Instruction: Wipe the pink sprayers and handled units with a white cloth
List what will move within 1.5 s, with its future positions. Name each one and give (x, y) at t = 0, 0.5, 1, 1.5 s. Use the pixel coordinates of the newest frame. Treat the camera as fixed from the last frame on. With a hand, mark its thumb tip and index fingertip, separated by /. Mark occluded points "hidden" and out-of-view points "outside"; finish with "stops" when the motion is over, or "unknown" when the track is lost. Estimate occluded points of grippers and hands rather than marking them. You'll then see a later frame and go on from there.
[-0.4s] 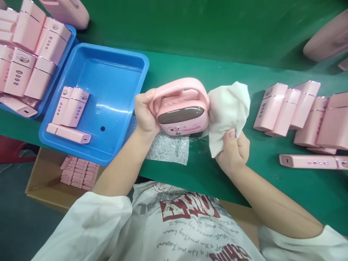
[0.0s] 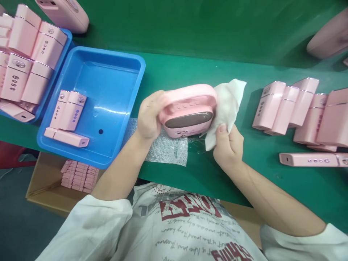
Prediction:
pink handled unit: (188, 112) (182, 113) (187, 109) (205, 81)
white cloth: (226, 109) (216, 94) (221, 102) hidden
left hand: (163, 93)/(167, 111) (164, 90)/(179, 104) (153, 76)/(164, 105) (199, 52)/(197, 54)
right hand: (223, 126)/(208, 128) (194, 129)/(187, 106) (231, 110)/(208, 107) (255, 114)/(248, 119)

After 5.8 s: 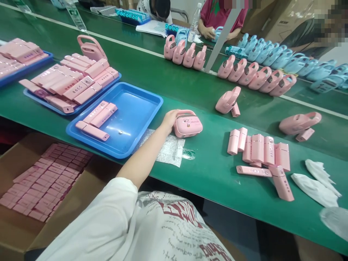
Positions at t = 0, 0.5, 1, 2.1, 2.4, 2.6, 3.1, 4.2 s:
pink handled unit: (188, 124) (192, 134) (187, 130) (194, 128) (193, 127) (193, 121) (198, 125) (192, 122)
white cloth: hidden hidden (259, 153) (205, 123) (203, 124) (197, 126) (212, 121) (202, 130)
left hand: (181, 110)/(185, 112) (192, 121)/(197, 115) (179, 110)/(182, 111) (193, 115)/(197, 111) (190, 113)/(194, 111) (188, 112)/(192, 111) (185, 112)/(192, 108) (177, 109)/(182, 110)

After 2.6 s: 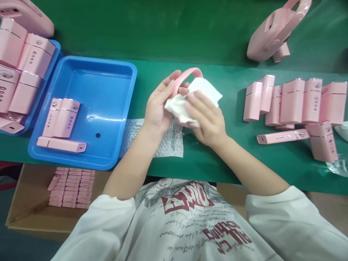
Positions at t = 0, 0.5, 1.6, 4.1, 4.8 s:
pink handled unit: (186, 94) (195, 98) (184, 94) (173, 97) (201, 6)
white cloth: (193, 102) (216, 83) (203, 105) (255, 132) (254, 115)
pink stick sprayer: (252, 101) (252, 101) (252, 101) (252, 101) (234, 88)
left hand: (173, 82)/(180, 76) (170, 82)/(179, 70) (156, 80)/(164, 78) (167, 74)/(176, 72) (195, 3)/outside
right hand: (190, 127)/(180, 106) (217, 99)/(204, 97) (207, 120)/(196, 118) (235, 112)/(246, 101) (219, 103)/(215, 96)

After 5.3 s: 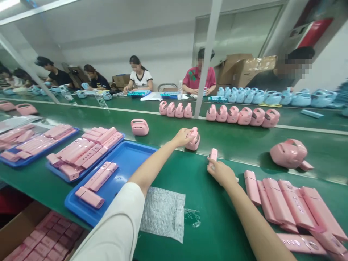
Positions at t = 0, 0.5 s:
white cloth: (236, 180) (213, 187)
pink stick sprayer: (213, 157) (204, 145)
left hand: (192, 137)/(192, 132) (145, 120)/(143, 117)
right hand: (210, 165)/(209, 158) (203, 174)/(203, 170)

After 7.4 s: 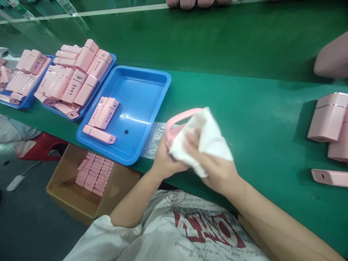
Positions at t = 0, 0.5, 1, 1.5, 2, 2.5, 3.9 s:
pink handled unit: hidden (193, 137) (193, 138) (190, 147) (190, 147) (192, 142) (180, 145)
white cloth: (202, 139) (214, 137) (224, 135) (230, 137) (221, 145) (214, 146) (221, 147)

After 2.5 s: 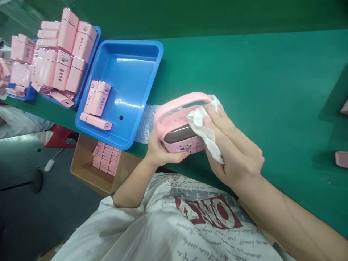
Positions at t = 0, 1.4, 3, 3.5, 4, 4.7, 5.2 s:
pink handled unit: (183, 125) (171, 128) (169, 127) (168, 127) (180, 125) (180, 127) (225, 7)
white cloth: (206, 128) (213, 128) (215, 131) (216, 129) (216, 116) (228, 120) (214, 117)
left hand: (189, 154)/(182, 122) (174, 164)/(169, 135) (172, 161)/(171, 132) (173, 159)/(167, 129) (162, 137)/(169, 116) (171, 109)/(198, 110) outside
right hand: (206, 142)/(202, 119) (212, 144)/(196, 130) (214, 147)/(202, 131) (212, 143)/(204, 122) (200, 136)/(191, 111) (198, 158)/(186, 145) (234, 97)/(214, 97)

